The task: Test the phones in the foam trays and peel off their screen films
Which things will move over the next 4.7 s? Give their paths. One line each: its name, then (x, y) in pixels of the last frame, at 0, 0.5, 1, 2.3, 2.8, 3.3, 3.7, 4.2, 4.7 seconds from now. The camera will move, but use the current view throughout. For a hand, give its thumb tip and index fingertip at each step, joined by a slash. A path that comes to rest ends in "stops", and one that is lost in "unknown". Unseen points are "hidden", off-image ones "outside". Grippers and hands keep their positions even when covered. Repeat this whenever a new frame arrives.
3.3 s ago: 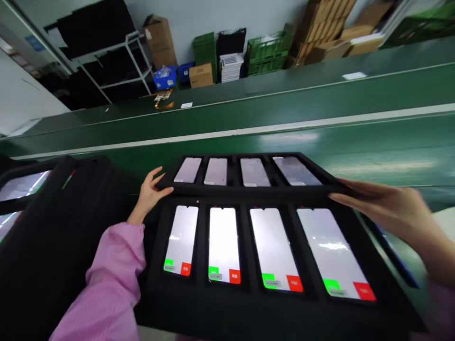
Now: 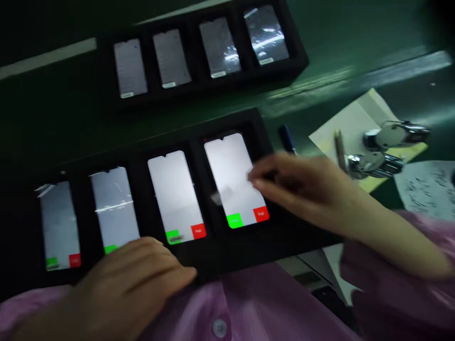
clear screen film: (233, 189) (246, 177) stops
clear screen film: (176, 197) (167, 249) hidden (196, 155) (204, 187) (218, 189) stops
clear screen film: (115, 208) (115, 208) (115, 208) (115, 208) (115, 208) (96, 255) (123, 225) (114, 208) (126, 168)
left hand: (166, 274)/(193, 273) (121, 256)/(142, 255) (117, 201)/(130, 195) (118, 185)/(120, 186) (126, 266)/(141, 263) (69, 257)/(83, 260) (78, 215)/(87, 219) (77, 191)/(86, 182) (80, 190)/(84, 182)
right hand: (257, 171)/(262, 170) (211, 254)/(207, 256) unknown

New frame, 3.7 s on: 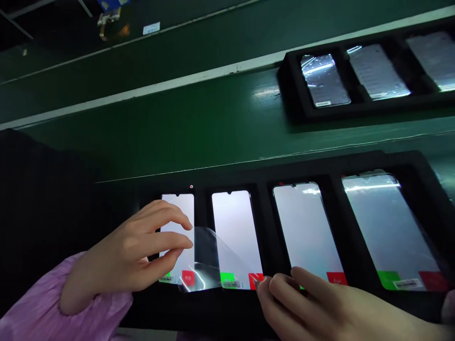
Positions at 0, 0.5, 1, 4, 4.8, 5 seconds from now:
clear screen film: (217, 260) (221, 239) (233, 188) (237, 238) stops
clear screen film: (178, 237) (178, 237) (178, 237) (158, 234) (165, 205) (163, 211)
left hand: (175, 239)/(191, 248) (161, 205)/(165, 196) (160, 203)/(164, 195) (126, 206)/(131, 199) (125, 253)/(140, 235) (134, 262)/(149, 240)
right hand: (275, 328)/(272, 311) (250, 227)/(245, 236) (258, 200)/(266, 199) (177, 225)/(177, 232) (182, 197)/(183, 205) (181, 204)/(183, 209)

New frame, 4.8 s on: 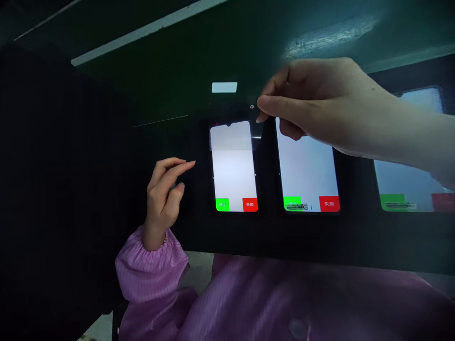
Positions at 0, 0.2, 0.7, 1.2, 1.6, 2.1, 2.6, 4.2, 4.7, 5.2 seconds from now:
clear screen film: (232, 117) (230, 120) (231, 130) (232, 132) (231, 136) (229, 143) (235, 169) stops
left hand: (179, 182)/(193, 164) (190, 189)/(204, 170) (202, 197)/(217, 171) (201, 196)/(210, 169) (210, 194)/(223, 165) (215, 229)/(238, 208) (197, 231)/(211, 213) (224, 174)/(220, 154) (233, 207)/(226, 181) (289, 205)/(301, 170)
right hand: (256, 105)/(260, 111) (257, 111)/(262, 114) (257, 122)/(263, 126) (259, 119)/(268, 128) (255, 113)/(264, 120) (256, 125)/(264, 132) (325, 218)/(288, 200) unknown

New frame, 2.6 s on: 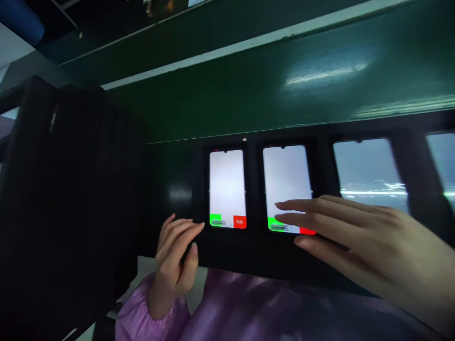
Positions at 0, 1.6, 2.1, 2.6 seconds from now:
left hand: (191, 241)/(204, 226) (218, 194)/(216, 176) (224, 223)/(220, 199) (270, 225)/(279, 197)

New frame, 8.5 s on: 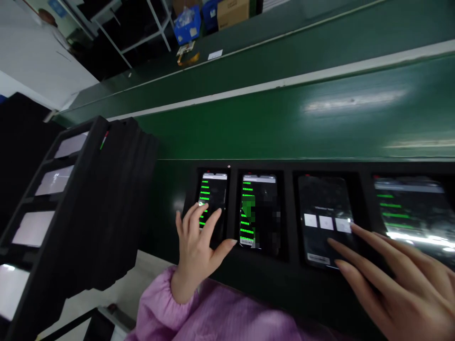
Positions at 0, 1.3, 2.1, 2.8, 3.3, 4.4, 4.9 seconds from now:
left hand: (230, 236)/(219, 212) (251, 255)/(251, 231) (250, 255)/(251, 235) (248, 251)/(249, 233) (255, 249)/(236, 211) (204, 236)/(199, 216) (195, 232)/(186, 209)
right hand: (342, 257)/(333, 241) (351, 256)/(339, 239) outside (362, 274)/(347, 249) (300, 262)/(292, 245) unknown

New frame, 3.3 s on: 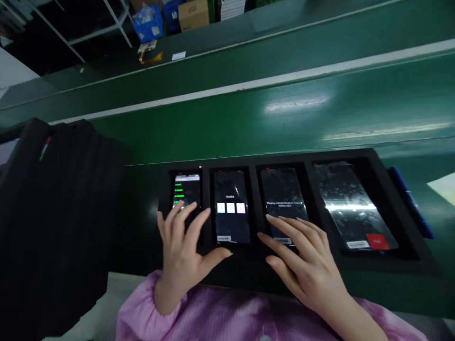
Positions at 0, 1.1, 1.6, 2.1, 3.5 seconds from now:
black foam tray of phones: (257, 210) (257, 210) (257, 210) (244, 206) (243, 206)
left hand: (228, 244)/(209, 211) (181, 242)/(174, 222) (171, 240)/(159, 216) (179, 209)/(175, 191) unknown

